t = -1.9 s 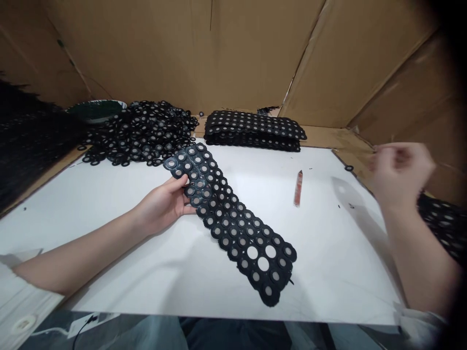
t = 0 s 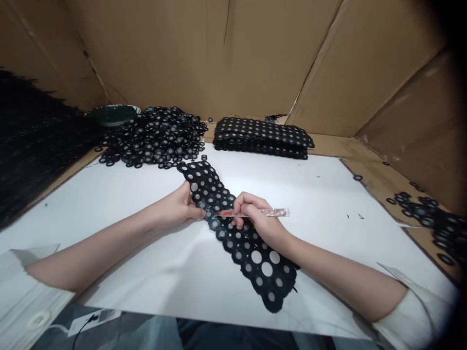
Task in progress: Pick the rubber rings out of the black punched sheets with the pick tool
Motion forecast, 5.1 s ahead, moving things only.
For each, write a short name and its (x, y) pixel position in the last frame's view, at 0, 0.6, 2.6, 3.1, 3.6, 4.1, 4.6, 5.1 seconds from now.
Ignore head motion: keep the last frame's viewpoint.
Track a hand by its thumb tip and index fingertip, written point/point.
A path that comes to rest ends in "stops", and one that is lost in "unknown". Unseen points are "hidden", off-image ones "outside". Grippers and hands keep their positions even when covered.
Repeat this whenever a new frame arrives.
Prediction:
black punched rubber sheet: (233, 231) (236, 244) (248, 234) (249, 232) (251, 235) (241, 223) (242, 225) (242, 227)
red and clear pick tool: (254, 213) (246, 227) hidden hidden (390, 169) (275, 199) (273, 205) (270, 211)
left hand: (212, 214)/(212, 190) (214, 214)/(212, 192) (218, 204)/(221, 202) (220, 204)/(222, 192) (217, 193)/(225, 195) (217, 198)/(220, 182) (221, 202)/(228, 189) (217, 198)/(224, 184)
right hand: (243, 206)/(238, 213) (232, 218)/(228, 224) unknown

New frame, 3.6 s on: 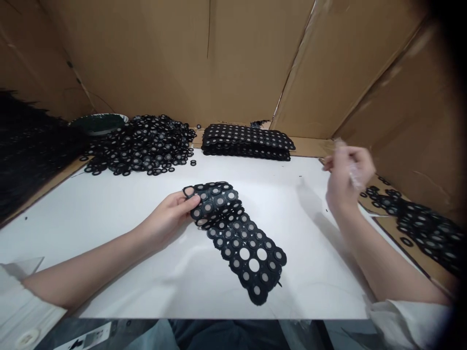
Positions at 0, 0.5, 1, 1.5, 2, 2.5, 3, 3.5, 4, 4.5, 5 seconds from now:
black punched rubber sheet: (237, 233) (227, 223) (228, 225) (228, 226) (229, 227) (228, 227) (229, 227) (229, 228) (228, 228) (231, 230) (231, 232)
red and clear pick tool: (349, 167) (254, 198) (253, 204) (251, 210) (252, 210) (253, 209) (255, 208) (256, 210) (256, 210) (263, 203) (267, 201)
left hand: (205, 196)/(213, 198) (204, 200)/(208, 186) (208, 205)/(215, 192) (205, 201)/(211, 187) (194, 188)/(201, 188) (199, 193)/(200, 188) (206, 206)/(208, 195) (206, 208)/(207, 196) (208, 209)/(208, 199) (209, 215)/(211, 202) (211, 220)/(216, 198)
right hand: (329, 150)/(324, 159) (237, 191)/(239, 191) (239, 195)/(236, 207) (236, 203)/(237, 217) (236, 203)/(238, 218) (238, 201)/(237, 216) (242, 199)/(236, 213) (244, 200)/(238, 215) (244, 201)/(239, 215) (253, 196)/(244, 213) (259, 193)/(248, 209)

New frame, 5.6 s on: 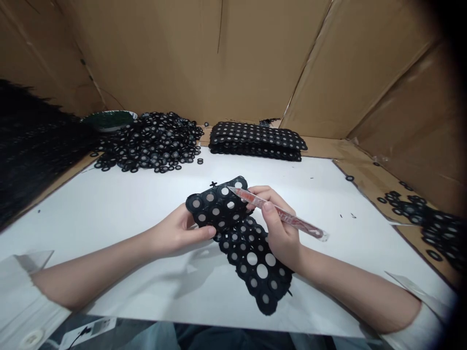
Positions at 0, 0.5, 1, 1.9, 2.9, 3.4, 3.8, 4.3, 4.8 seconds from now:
black punched rubber sheet: (241, 238) (240, 242) (240, 242) (240, 244) stops
red and clear pick tool: (279, 212) (271, 221) (267, 228) (276, 222) (265, 220) (256, 207) (265, 204) (270, 203) (277, 212)
left hand: (219, 229)/(227, 205) (210, 203)/(211, 213) (215, 208)/(206, 221) (214, 206)/(205, 218) (215, 206)/(222, 207) (215, 202)/(223, 203) (219, 206)/(216, 208) (217, 206)/(211, 211) (214, 216)/(208, 220)
right hand: (266, 202)/(250, 211) (254, 210)/(242, 219) (249, 219)/(238, 227) (258, 213)/(246, 225) (237, 209)/(240, 219) (235, 202)/(240, 211) (241, 198)/(241, 214) (248, 192)/(243, 211) (254, 200)/(247, 220)

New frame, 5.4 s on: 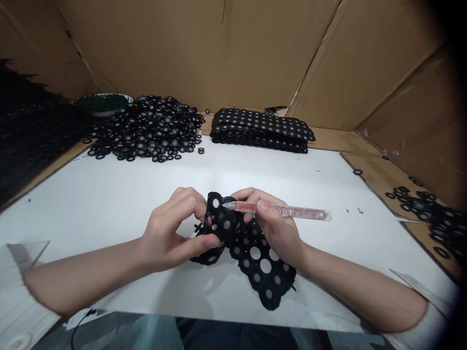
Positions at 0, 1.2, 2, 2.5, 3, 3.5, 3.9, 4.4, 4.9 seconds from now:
red and clear pick tool: (276, 210) (287, 234) (289, 208) (280, 213) (275, 209) (279, 211) (279, 214) (267, 222) (266, 212)
left hand: (220, 238)/(207, 229) (209, 220)/(218, 216) (206, 184)/(210, 195) (206, 184)/(215, 197) (207, 187)/(214, 195) (207, 192)/(209, 209) (214, 200)/(212, 208) (212, 198)/(214, 205) (219, 202)/(219, 206)
right hand: (255, 201)/(248, 224) (267, 221)/(248, 233) (272, 190)/(259, 204) (256, 199)/(248, 209) (254, 196)/(245, 207) (252, 197)/(247, 214) (250, 202)/(248, 221) (238, 206)/(246, 220) (240, 200)/(250, 215)

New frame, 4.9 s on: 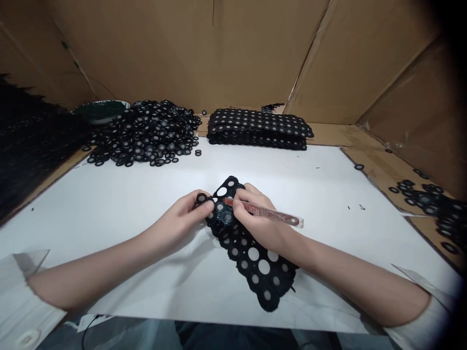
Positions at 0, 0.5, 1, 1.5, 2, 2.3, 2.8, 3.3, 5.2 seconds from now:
black punched rubber sheet: (244, 243) (242, 243) (242, 240) (241, 245) (240, 252) (240, 245) (241, 245) (241, 252) (228, 215)
red and clear pick tool: (263, 212) (263, 222) (264, 209) (260, 222) (259, 241) (263, 226) (263, 227) (258, 232) hidden
left hand: (215, 204)/(215, 208) (199, 189)/(203, 202) (191, 190)/(206, 179) (209, 210)/(213, 206) (216, 221)/(222, 218) (209, 213)/(220, 199) (208, 198)/(209, 205) (206, 207)/(208, 207) (172, 163)/(173, 158)
right hand: (236, 201)/(247, 216) (235, 206)/(238, 223) (241, 194)/(237, 211) (232, 204)/(234, 220) (223, 225)/(229, 232) (228, 215)/(234, 227) (233, 209)/(243, 225) (229, 212)/(233, 225) outside

